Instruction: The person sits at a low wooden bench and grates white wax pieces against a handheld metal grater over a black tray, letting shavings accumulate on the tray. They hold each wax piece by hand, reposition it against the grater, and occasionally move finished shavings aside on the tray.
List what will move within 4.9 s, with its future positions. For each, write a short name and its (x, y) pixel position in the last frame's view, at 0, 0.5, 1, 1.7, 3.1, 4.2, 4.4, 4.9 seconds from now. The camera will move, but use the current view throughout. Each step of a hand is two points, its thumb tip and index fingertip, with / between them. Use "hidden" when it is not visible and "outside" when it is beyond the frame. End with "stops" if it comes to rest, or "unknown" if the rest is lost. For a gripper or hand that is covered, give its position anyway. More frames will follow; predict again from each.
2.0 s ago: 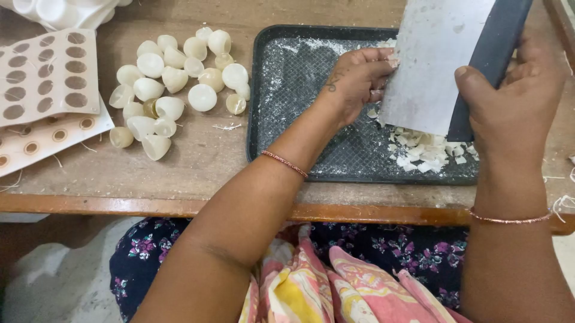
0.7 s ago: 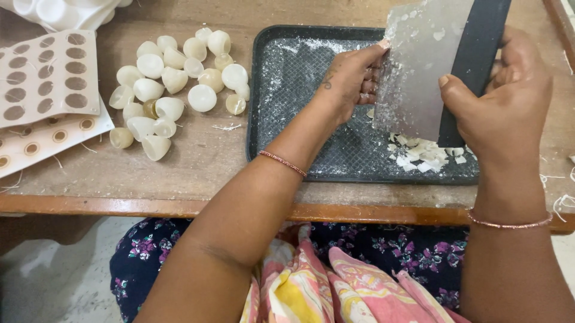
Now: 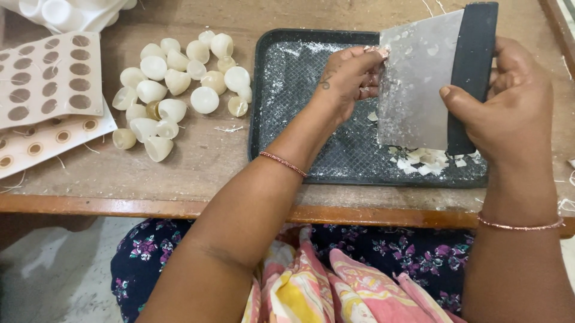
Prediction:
metal scraper with black handle: (436, 81) (440, 78) (436, 81) (431, 82) (437, 86) (431, 88) (430, 89) (467, 84)
left hand: (386, 53)/(376, 65) (387, 55)/(388, 63) (384, 53)/(376, 64) (383, 47)/(379, 61) (388, 53)/(381, 67) (389, 51)/(382, 64) (390, 52)/(377, 68) (365, 59)/(370, 69)
right hand: (448, 84)/(466, 43) (455, 82)/(475, 39) (448, 83)/(466, 43) (442, 86)/(458, 44) (449, 90)/(467, 45) (444, 96)/(465, 48) (443, 97)/(462, 50) (480, 89)/(496, 44)

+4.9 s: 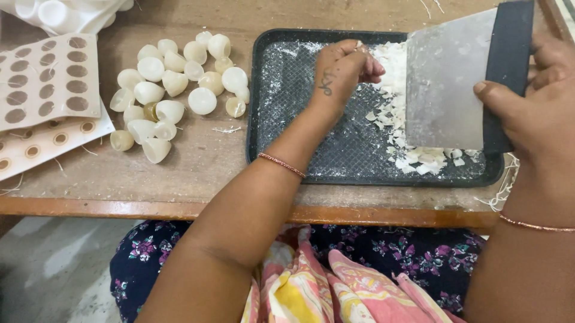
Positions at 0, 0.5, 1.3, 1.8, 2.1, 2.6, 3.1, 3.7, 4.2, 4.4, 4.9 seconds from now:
metal scraper with black handle: (467, 81) (478, 72) (452, 68) (460, 70) (457, 68) (482, 67) (442, 75) (451, 74) (438, 68) (456, 69) (417, 160)
left hand: (364, 57)/(369, 67) (381, 60)/(388, 72) (389, 71)/(398, 63) (381, 93)/(411, 63) (376, 94)/(414, 63) (367, 26)/(391, 50) (351, 14)/(402, 48) (344, 16)/(381, 48) (355, 15)/(397, 55) (363, 49)/(371, 57) (347, 30)/(333, 16)
right hand: (480, 86)/(497, 40) (494, 76)/(524, 27) (471, 81)/(480, 45) (474, 66)/(494, 29) (478, 81)/(493, 51) (496, 69)/(528, 20) (458, 75)/(479, 45) (470, 71)/(489, 36) (460, 72)/(476, 45) (475, 69)/(492, 38) (439, 170)/(419, 145)

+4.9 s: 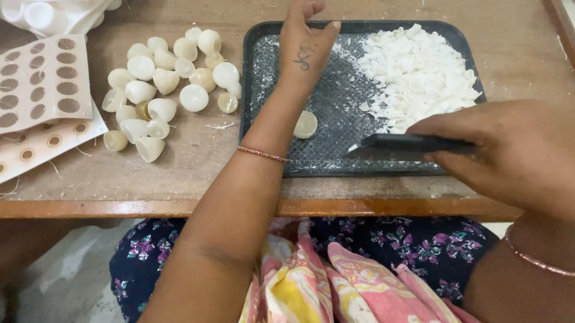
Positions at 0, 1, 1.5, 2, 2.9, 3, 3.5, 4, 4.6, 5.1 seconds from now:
metal scraper with black handle: (409, 147) (392, 126) (381, 93) (418, 92) (344, 97) (347, 98) (346, 87) (335, 83) (325, 78) (357, 73)
dome-shaped white wax piece: (305, 125) (317, 127) (302, 126) (312, 136) (327, 150) (328, 152) (332, 159) (336, 158) stops
left hand: (336, 20)/(321, 6) (319, 131)/(310, 122) (303, 113)/(294, 102) (314, 150)/(310, 119) (326, 164)/(318, 147) (327, 162)/(318, 148) (331, 168)/(323, 154) (329, 167)/(322, 155) (334, 162)/(323, 154) (336, 167)/(330, 148)
right hand: (431, 156)/(410, 131) (414, 145)/(419, 116) (392, 125)/(410, 98) (434, 116)/(462, 92) (351, 131)/(367, 106) (358, 130)/(374, 100) (354, 117)/(374, 89) (348, 112)/(364, 82) (336, 101)/(348, 69) (367, 102)/(392, 77)

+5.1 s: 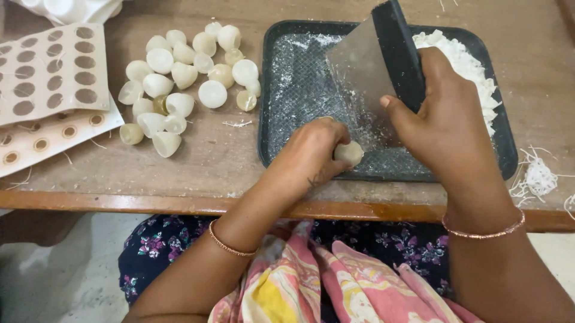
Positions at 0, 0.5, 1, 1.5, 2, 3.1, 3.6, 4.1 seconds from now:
metal scraper with black handle: (377, 72) (347, 80) (383, 74) (357, 78) (372, 76) (362, 73) (354, 75) (381, 92)
right hand: (386, 101)/(412, 77) (360, 115)/(377, 87) (390, 99)/(415, 73) (370, 111)/(390, 81) (382, 100)/(403, 78) (371, 99)/(393, 75) (363, 99)/(381, 76) (392, 109)/(412, 80)

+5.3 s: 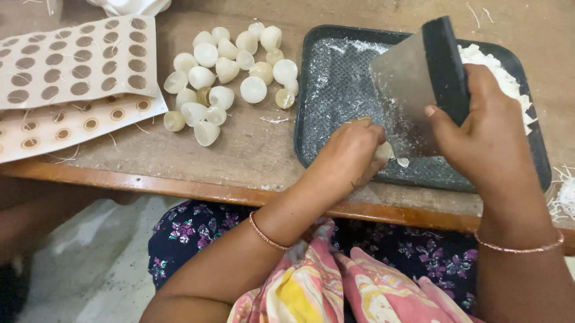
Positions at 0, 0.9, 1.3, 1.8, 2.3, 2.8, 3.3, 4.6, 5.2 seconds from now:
metal scraper with black handle: (420, 90) (397, 85) (375, 86) (426, 88) (403, 84) (362, 87) (350, 82) (371, 91) (344, 85)
dome-shaped white wax piece: (384, 152) (384, 159) (379, 154) (368, 153) (371, 155) (371, 158) (372, 157) (362, 157) (360, 155)
left hand: (383, 164)/(377, 149) (381, 167)/(377, 152) (378, 163)/(374, 144) (362, 161)/(369, 141) (368, 163)/(365, 146) (364, 164)/(364, 151) (368, 161)/(362, 148) (358, 165)/(353, 149) (355, 156)/(351, 142)
right hand: (430, 111)/(457, 80) (410, 106)/(428, 82) (387, 99)/(401, 74) (435, 105)/(456, 84) (413, 110)/(434, 84) (376, 118)/(393, 95) (363, 109)/(375, 83) (385, 118)/(406, 92) (353, 114)/(367, 84)

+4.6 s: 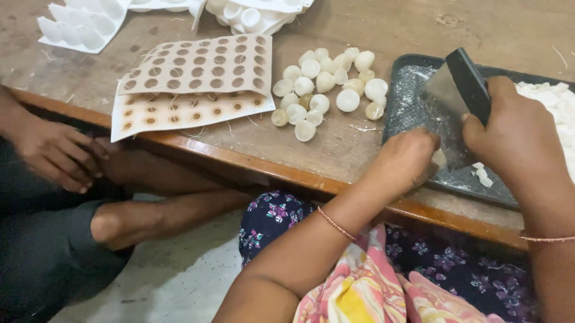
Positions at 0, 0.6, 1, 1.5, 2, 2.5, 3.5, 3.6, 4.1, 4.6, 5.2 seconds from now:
metal scraper with black handle: (456, 99) (428, 94) (480, 101) (470, 92) (443, 81) (443, 86) (444, 93) (451, 99) (424, 84) (486, 111) (463, 97)
left hand: (432, 166)/(429, 152) (430, 158)/(427, 145) (422, 155)/(434, 139) (435, 158)/(430, 145) (433, 160)/(426, 144) (431, 158)/(425, 143) (432, 160)/(422, 146) (432, 160)/(422, 148) (426, 160)/(427, 140) (433, 165)/(429, 144) (429, 160)/(425, 143)
right hand: (469, 121)/(490, 100) (435, 119)/(450, 95) (493, 117)/(513, 97) (482, 111)/(505, 92) (455, 101)/(473, 79) (457, 95)/(472, 74) (455, 120)/(479, 99) (461, 124)/(485, 103) (437, 105)/(453, 84) (500, 132)/(523, 111) (473, 119)/(494, 98)

